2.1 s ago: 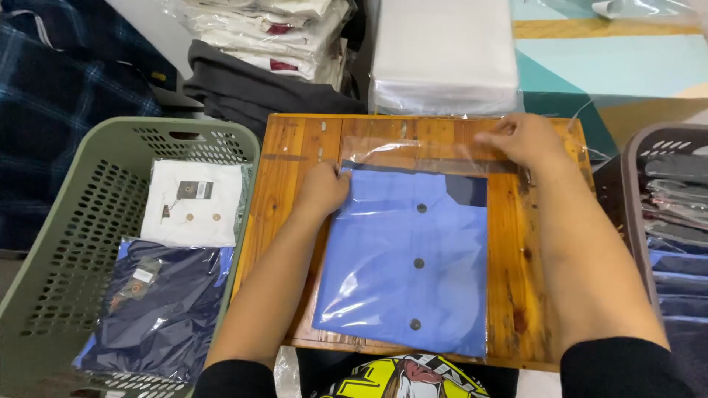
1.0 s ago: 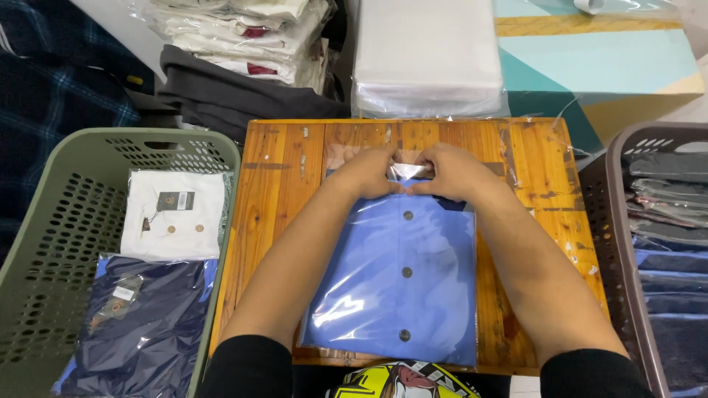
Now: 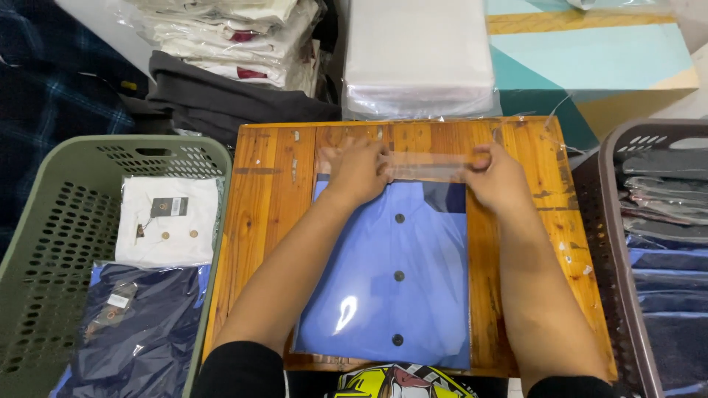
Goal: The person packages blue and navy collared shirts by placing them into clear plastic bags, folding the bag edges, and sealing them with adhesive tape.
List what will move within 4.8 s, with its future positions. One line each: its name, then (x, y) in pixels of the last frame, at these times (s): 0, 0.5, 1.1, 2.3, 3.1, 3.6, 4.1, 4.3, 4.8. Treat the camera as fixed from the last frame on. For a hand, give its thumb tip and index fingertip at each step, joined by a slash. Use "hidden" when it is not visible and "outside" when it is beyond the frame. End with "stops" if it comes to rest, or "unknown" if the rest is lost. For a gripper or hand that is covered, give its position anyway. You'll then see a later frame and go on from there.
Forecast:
left hand: (384, 173)/(386, 155) (324, 168)/(315, 164) (319, 163)/(319, 153) (314, 174)/(320, 167) (314, 182)/(316, 170) (311, 193)/(316, 184) (310, 197)/(315, 189) (309, 199)/(316, 192) (307, 200)/(313, 197)
right hand: (462, 175)/(476, 152) (464, 177)/(467, 167) (468, 165)/(469, 162) (453, 188)/(455, 181) (461, 194)/(456, 188) (460, 199)/(452, 196) (456, 200)/(451, 200) (456, 201)/(452, 199) (462, 204)/(453, 197)

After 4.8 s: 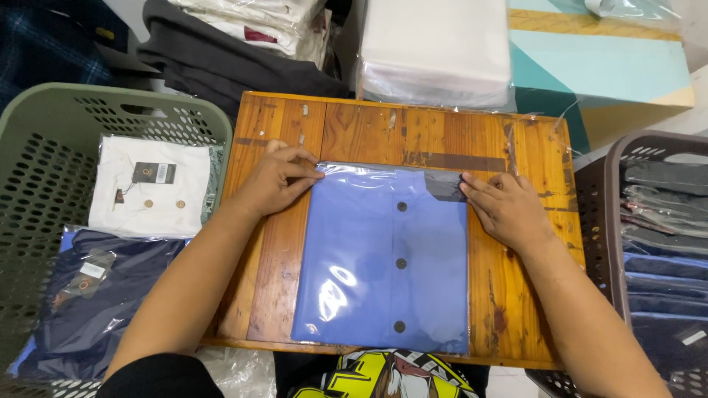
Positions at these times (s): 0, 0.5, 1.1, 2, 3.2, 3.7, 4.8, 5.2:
blue and navy shirt in clear bag: (383, 256) (386, 257) (384, 257) (384, 257) (384, 257) (389, 257) (238, 259) (255, 274)
left hand: (314, 179)/(321, 176) (341, 178)/(358, 146) (358, 217)/(344, 179) (321, 189)/(301, 168) (317, 241)/(315, 211) (330, 352)/(328, 301) (216, 302)/(213, 271) (210, 330)/(201, 291)
right hand: (471, 196)/(462, 189) (452, 204)/(453, 167) (421, 231)/(425, 189) (422, 223)/(425, 200) (490, 260)/(468, 225) (468, 297)/(454, 290) (287, 195)/(275, 156) (326, 192)/(326, 194)

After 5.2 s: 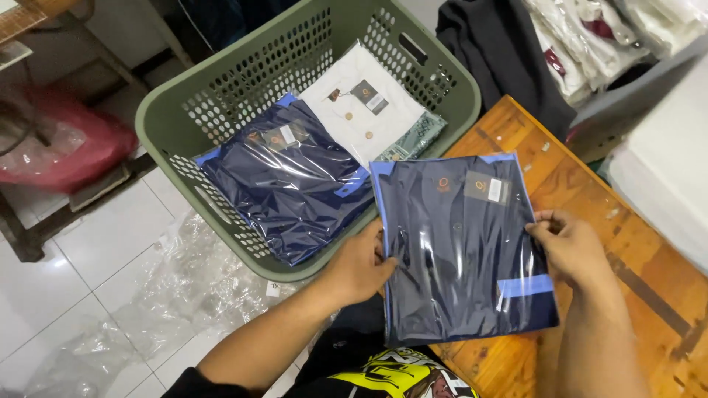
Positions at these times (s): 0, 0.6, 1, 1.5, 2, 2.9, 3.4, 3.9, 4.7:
blue and navy shirt in clear bag: (462, 249) (393, 163) (364, 102) (378, 102) stops
left hand: (397, 261)/(399, 224) (349, 180)/(330, 151) (343, 136)/(320, 110) (338, 154)/(320, 123) (344, 151)/(313, 124) (426, 236)/(427, 192) (557, 376)/(569, 346) (592, 375)/(607, 359) (608, 386)/(621, 370)
right hand: (532, 226)/(529, 227) (437, 116)/(432, 93) (419, 71)/(407, 64) (372, 168)/(382, 130) (383, 150)/(388, 120) (481, 311)/(488, 274) outside outside outside

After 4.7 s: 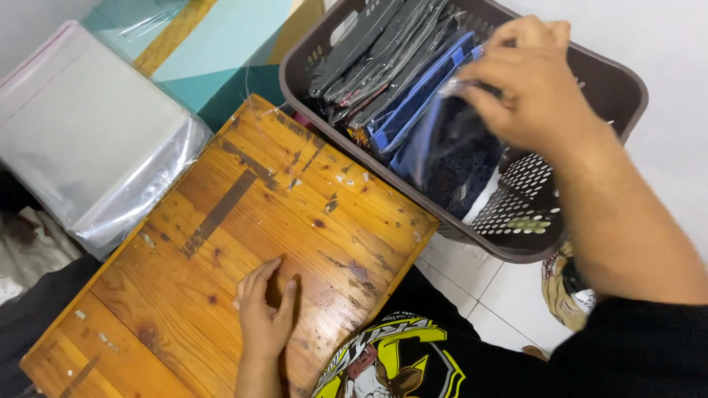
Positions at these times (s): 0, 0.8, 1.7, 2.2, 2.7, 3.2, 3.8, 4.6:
folded blue and navy shirt: (456, 149) (269, 289) (228, 264) (215, 280) (230, 268) (231, 265) (238, 266) (186, 316)
crinkled clear plastic bag: (456, 149) (257, 298) (220, 268) (208, 283) (227, 269) (232, 264) (234, 267) (243, 218)
left hand: (294, 281)/(282, 261) (229, 340)/(216, 337) (183, 347)/(177, 361) (151, 341)/(125, 336) (140, 323)/(140, 321) (173, 329)/(172, 315) (177, 323)/(180, 325) (122, 384)/outside
right hand: (463, 92)/(457, 80) outside/(228, 386) (241, 270)/(219, 239) (220, 301)/(206, 263) (214, 312)/(192, 281) (223, 308)/(199, 278) (282, 207)/(288, 170) (277, 149)/(267, 138)

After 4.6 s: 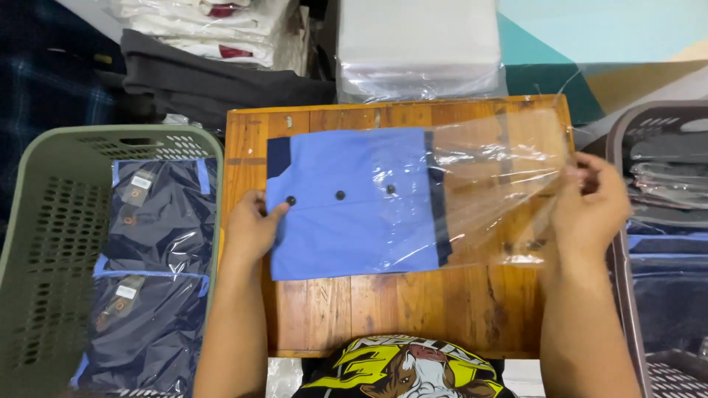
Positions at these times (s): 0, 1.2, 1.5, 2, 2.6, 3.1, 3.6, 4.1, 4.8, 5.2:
crinkled clear plastic bag: (470, 186) (513, 160) (573, 141) (370, 259) (389, 217) (360, 214) (356, 223) (348, 280) (341, 251) (346, 241)
left hand: (285, 203)/(272, 207) (287, 220)/(267, 214) (281, 219)/(260, 216) (338, 267)/(278, 162) (298, 264)/(281, 262) (275, 247)/(270, 242) (287, 265)/(270, 231) (226, 291)/(249, 267) (329, 260)/(311, 220) (339, 257)/(326, 220)
right hand: (574, 171)/(578, 156) (529, 172)/(529, 147) (681, 167)/(701, 135) (452, 278)/(436, 256) (442, 279)/(438, 260) (441, 230)/(452, 225) (443, 219)/(454, 183) (483, 238)/(477, 235) (356, 253)/(360, 209) (349, 265)/(355, 214)

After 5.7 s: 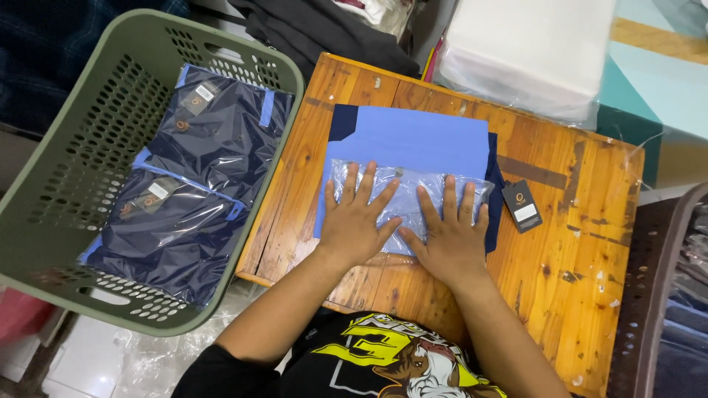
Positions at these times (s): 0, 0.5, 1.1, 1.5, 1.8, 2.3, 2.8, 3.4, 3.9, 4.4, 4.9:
crinkled clear plastic bag: (407, 210) (408, 211) (415, 225) (413, 224) (417, 225) (387, 222) (366, 218) (367, 243) (364, 238) (345, 253) (307, 259)
left hand: (401, 216)/(395, 182) (397, 218)/(394, 184) (320, 257)/(360, 237) (398, 239)/(388, 213) (421, 258)/(422, 207) (408, 229)/(409, 191) (340, 164)/(372, 175) (349, 207)/(331, 187) (342, 246)/(331, 202) (318, 276)/(330, 241) (272, 267)/(263, 253)
right hand: (400, 230)/(421, 189) (400, 231)/(421, 191) (505, 274)/(495, 228) (479, 287)/(509, 211) (479, 246)/(487, 234) (471, 238)/(464, 188) (381, 245)/(364, 229) (370, 264)/(366, 253) (363, 268)/(364, 250) (365, 224)/(360, 204) (336, 210)/(335, 201)

